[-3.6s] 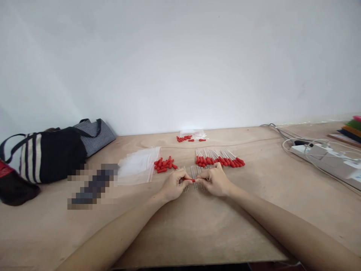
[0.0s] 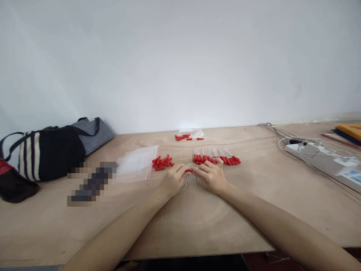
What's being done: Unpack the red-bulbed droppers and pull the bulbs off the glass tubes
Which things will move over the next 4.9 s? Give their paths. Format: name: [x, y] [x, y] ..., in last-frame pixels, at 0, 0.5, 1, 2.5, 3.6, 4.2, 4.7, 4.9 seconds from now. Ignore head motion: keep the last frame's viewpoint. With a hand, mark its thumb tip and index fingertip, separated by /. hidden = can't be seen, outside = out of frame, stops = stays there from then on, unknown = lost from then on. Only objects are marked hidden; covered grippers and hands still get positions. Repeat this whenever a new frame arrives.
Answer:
red rubber bulb: [189, 171] [191, 173] [172, 164] hidden hidden hidden hidden hidden
glass dropper tube: [195, 172] [197, 174] [205, 160] [210, 164] hidden hidden hidden hidden
red rubber bulb: hidden hidden hidden [195, 158] [190, 174] [189, 176] [171, 165] [172, 169]
glass dropper tube: hidden hidden hidden [194, 151] [196, 173] [195, 175] [201, 161] [198, 165]
left hand: [190, 173]/[192, 173] [190, 172]/[189, 176] [170, 165]/[174, 165] [196, 156]/[191, 160] [189, 174]/[191, 171] [185, 174]/[189, 177] [172, 167]/[175, 162] [174, 170]/[176, 165]
right hand: [197, 172]/[192, 171] [196, 173]/[196, 176] [208, 162]/[202, 162] [215, 166]/[209, 167] [198, 173]/[190, 172] [200, 174]/[195, 175] [205, 165]/[198, 162] [202, 168]/[194, 167]

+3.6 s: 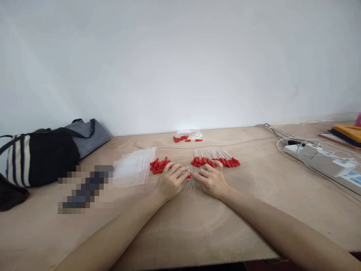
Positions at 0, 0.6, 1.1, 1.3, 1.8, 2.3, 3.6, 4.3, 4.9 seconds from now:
red rubber bulb: [189, 177] [188, 179] [169, 168] [171, 172] hidden hidden hidden hidden hidden
glass dropper tube: [195, 176] [194, 178] [200, 163] [197, 168] [192, 175] hidden hidden hidden hidden
red rubber bulb: hidden hidden hidden hidden hidden [203, 161] [184, 172] [188, 175] [169, 162]
glass dropper tube: hidden hidden hidden hidden hidden hidden [191, 170] [194, 175] [205, 165]
left hand: [188, 177]/[190, 174] [184, 177]/[188, 180] [170, 170]/[173, 165] [173, 173]/[174, 168] [178, 180]/[182, 180] [179, 179]/[181, 180] [183, 173]/[182, 174] [181, 173]/[186, 175] [168, 164]/[171, 163]
right hand: [198, 176]/[189, 175] [199, 177]/[194, 179] [204, 168]/[197, 164] [201, 171]/[193, 169] [193, 177]/[190, 179] [202, 165]/[202, 165] [196, 171]/[189, 167] [199, 173]/[194, 177] [207, 165]/[203, 166]

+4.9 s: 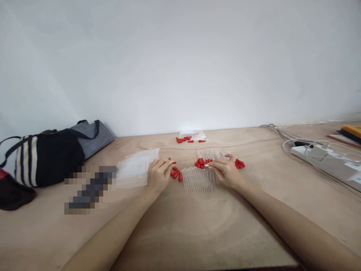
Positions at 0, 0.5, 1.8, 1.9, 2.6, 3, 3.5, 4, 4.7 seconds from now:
red rubber bulb: [173, 163] [164, 167] hidden hidden hidden hidden hidden hidden hidden
glass dropper tube: [209, 166] [196, 170] hidden hidden hidden hidden hidden hidden hidden
red rubber bulb: hidden hidden [205, 161] [205, 161] [206, 169] [201, 174] [192, 176] [193, 177] [165, 164]
glass dropper tube: hidden hidden [204, 154] [204, 153] [205, 159] [204, 165] [197, 176] [198, 177] [211, 164]
left hand: [171, 165]/[175, 164] [168, 170]/[169, 168] [196, 190]/[201, 182] [196, 189]/[200, 182] [204, 170]/[200, 183] [201, 170]/[200, 175] [191, 177]/[191, 176] [185, 176]/[188, 178] [169, 163]/[170, 163]
right hand: [211, 167]/[206, 167] [199, 170]/[194, 173] [203, 161]/[206, 165] [204, 161]/[206, 165] [209, 172]/[212, 178] [205, 174]/[207, 176] [201, 176]/[194, 174] [199, 176]/[198, 179] [216, 166]/[210, 169]

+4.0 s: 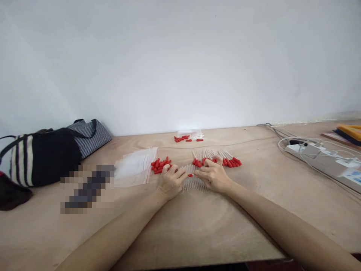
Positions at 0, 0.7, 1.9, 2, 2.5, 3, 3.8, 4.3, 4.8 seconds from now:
red rubber bulb: [190, 175] [163, 163] hidden hidden hidden hidden hidden hidden hidden
glass dropper tube: [196, 175] [208, 162] [205, 173] hidden hidden hidden hidden hidden hidden
red rubber bulb: hidden hidden hidden hidden [196, 160] [184, 168] [189, 175] [193, 177] [169, 160]
glass dropper tube: hidden hidden hidden hidden [194, 154] [186, 156] [195, 172] [198, 177] [213, 160]
left hand: [183, 174]/[186, 176] [167, 162]/[168, 162] [196, 173]/[195, 174] [198, 165]/[193, 169] [200, 160]/[194, 167] [183, 170]/[180, 177] [187, 175]/[184, 178] [191, 175]/[194, 176] [167, 162]/[170, 161]
right hand: [196, 175]/[196, 177] [213, 164]/[207, 167] [209, 175]/[205, 173] [208, 175]/[204, 172] [211, 171]/[212, 175] [209, 173]/[205, 169] [201, 173]/[194, 169] [201, 174]/[197, 176] [215, 161]/[210, 159]

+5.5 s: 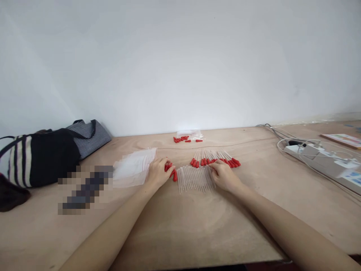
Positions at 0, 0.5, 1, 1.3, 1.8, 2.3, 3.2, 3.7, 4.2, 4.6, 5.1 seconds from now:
red rubber bulb: [192, 162] [192, 162] [192, 162] [185, 167] [188, 178] [166, 171] [150, 163] hidden hidden hidden hidden
glass dropper tube: hidden hidden [194, 155] [193, 164] [194, 178] [212, 171] [214, 170] [213, 174] hidden hidden hidden
red rubber bulb: hidden hidden hidden [192, 163] [192, 163] [192, 163] [192, 163] [192, 163] [189, 168] [185, 174] [190, 179]
glass dropper tube: hidden hidden hidden hidden [195, 156] [195, 156] [195, 156] [195, 156] [194, 164] [193, 174] [195, 179]
left hand: [173, 166]/[171, 165] [184, 164]/[183, 165] [193, 158]/[191, 161] [185, 165]/[183, 167] [186, 177]/[187, 178] [173, 171]/[176, 172] [152, 160]/[150, 164] [182, 163]/[181, 166] unknown
right hand: [215, 171]/[206, 168] [213, 173]/[206, 173] [214, 166]/[209, 167] [205, 169]/[202, 163] [197, 177]/[191, 178] [208, 170]/[204, 171] [221, 173]/[216, 175] [214, 173]/[212, 173] [216, 165]/[215, 167] [196, 177]/[193, 170] [198, 177]/[196, 180]

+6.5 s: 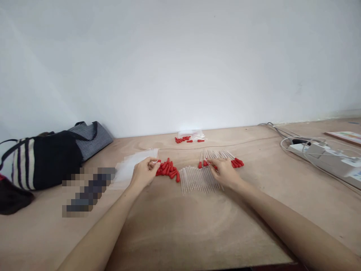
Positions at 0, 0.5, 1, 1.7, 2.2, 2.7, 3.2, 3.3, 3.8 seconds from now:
glass dropper tube: [209, 163] [208, 171] hidden hidden hidden hidden hidden hidden hidden
red rubber bulb: [200, 166] [200, 166] [200, 166] [198, 163] [191, 175] [193, 180] [165, 162] [155, 161] [152, 168]
glass dropper tube: [201, 157] [201, 157] [201, 157] [200, 154] [197, 174] [198, 180] [213, 161] [217, 163] [217, 166]
left hand: [159, 163]/[158, 162] [158, 163]/[154, 166] [171, 165]/[171, 168] [201, 157]/[197, 160] [190, 176]/[189, 176] [188, 178]/[191, 180] [167, 164]/[168, 161] [159, 163]/[158, 158] [155, 166]/[150, 169]
right hand: [210, 165]/[204, 163] [210, 172]/[207, 168] [221, 159]/[219, 160] [219, 161]/[217, 165] [198, 178]/[193, 172] [202, 178]/[197, 182] [217, 164]/[210, 161] [219, 164]/[212, 161] [218, 168]/[215, 168]

